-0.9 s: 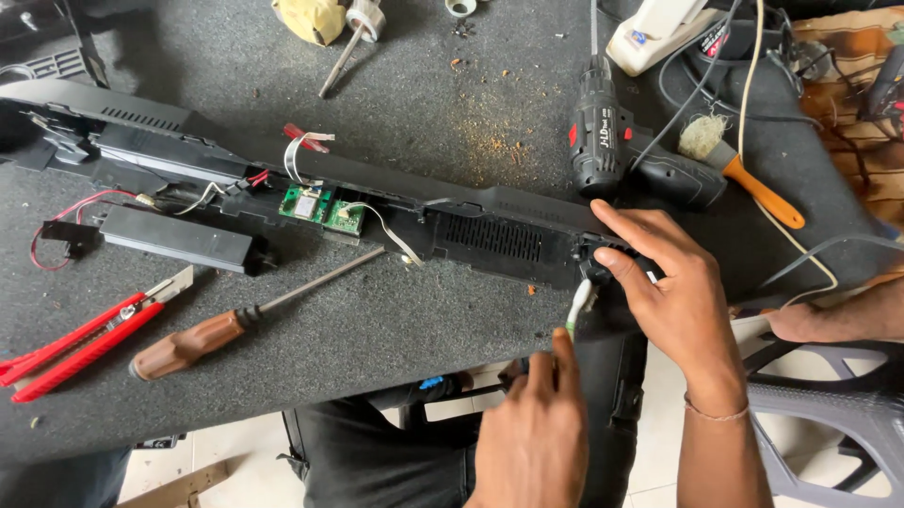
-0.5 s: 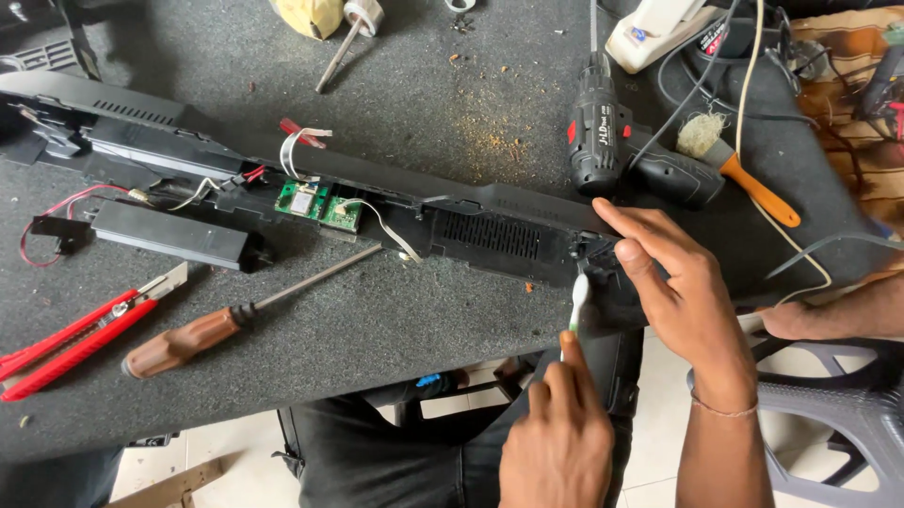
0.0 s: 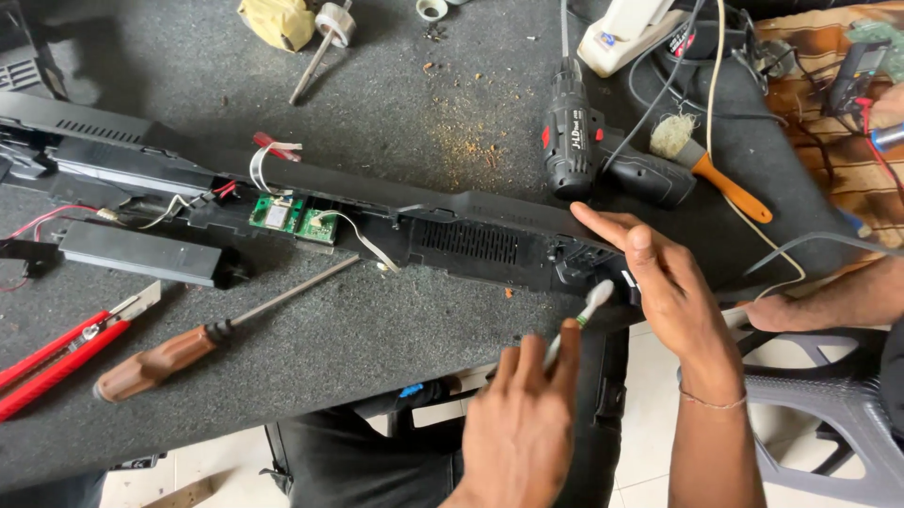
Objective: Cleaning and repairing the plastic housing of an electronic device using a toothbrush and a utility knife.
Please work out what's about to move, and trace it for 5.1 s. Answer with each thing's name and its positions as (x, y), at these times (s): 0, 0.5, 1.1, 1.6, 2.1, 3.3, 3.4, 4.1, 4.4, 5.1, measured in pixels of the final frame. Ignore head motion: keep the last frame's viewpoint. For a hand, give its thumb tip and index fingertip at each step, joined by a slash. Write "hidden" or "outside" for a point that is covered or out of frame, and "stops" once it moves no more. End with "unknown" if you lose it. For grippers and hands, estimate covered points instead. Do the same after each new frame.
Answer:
green and white toothbrush: (576, 326) (515, 279) (567, 336) (495, 329) (471, 321) (405, 265) stops
left hand: (556, 383)/(570, 322) (502, 347)/(513, 269) (535, 396)/(551, 332) (478, 361)/(469, 322) (472, 361)/(461, 353) (398, 293)/(387, 255) (398, 291)/(386, 255) (387, 291)/(383, 255) (386, 289)/(386, 256) (392, 278)/(392, 249)
right hand: (633, 237)/(579, 211) (640, 230)/(578, 211) (607, 239)/(577, 206) (579, 237)/(587, 199) (578, 239)/(588, 200) (648, 300)/(664, 266) (669, 336)/(680, 307) (692, 319)/(687, 318) (733, 311)/(764, 302) (707, 324)/(711, 333)

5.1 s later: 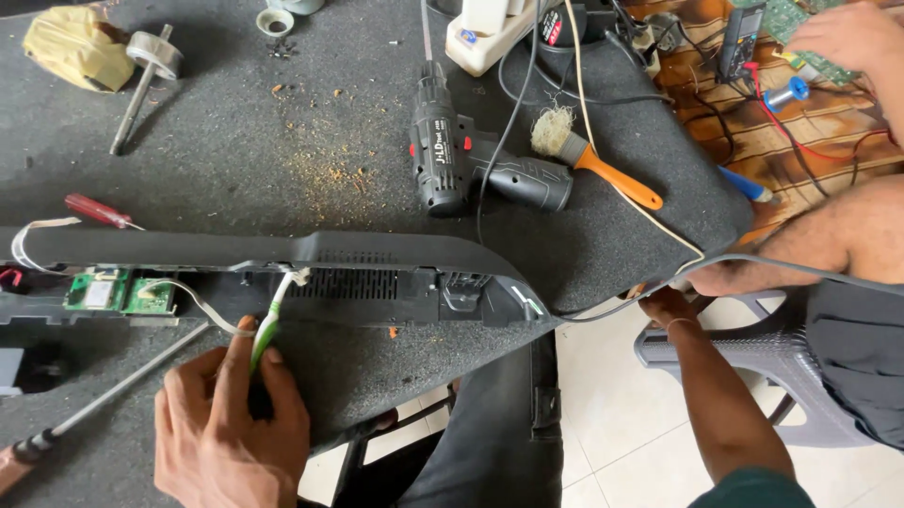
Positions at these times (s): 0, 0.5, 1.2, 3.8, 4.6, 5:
green and white toothbrush: (267, 327) (273, 324) (274, 330) (229, 360) (241, 350) (239, 358)
left hand: (256, 347)/(248, 316) (261, 348)/(250, 319) (264, 351)/(248, 322) (233, 372)/(220, 348) (241, 364)/(219, 333) (236, 374)/(222, 339)
right hand: (646, 306)/(651, 313) (594, 337)/(598, 349) (577, 387)/(566, 381) (848, 44)/(822, 54) (830, 47)/(818, 77) (812, 55)/(811, 83)

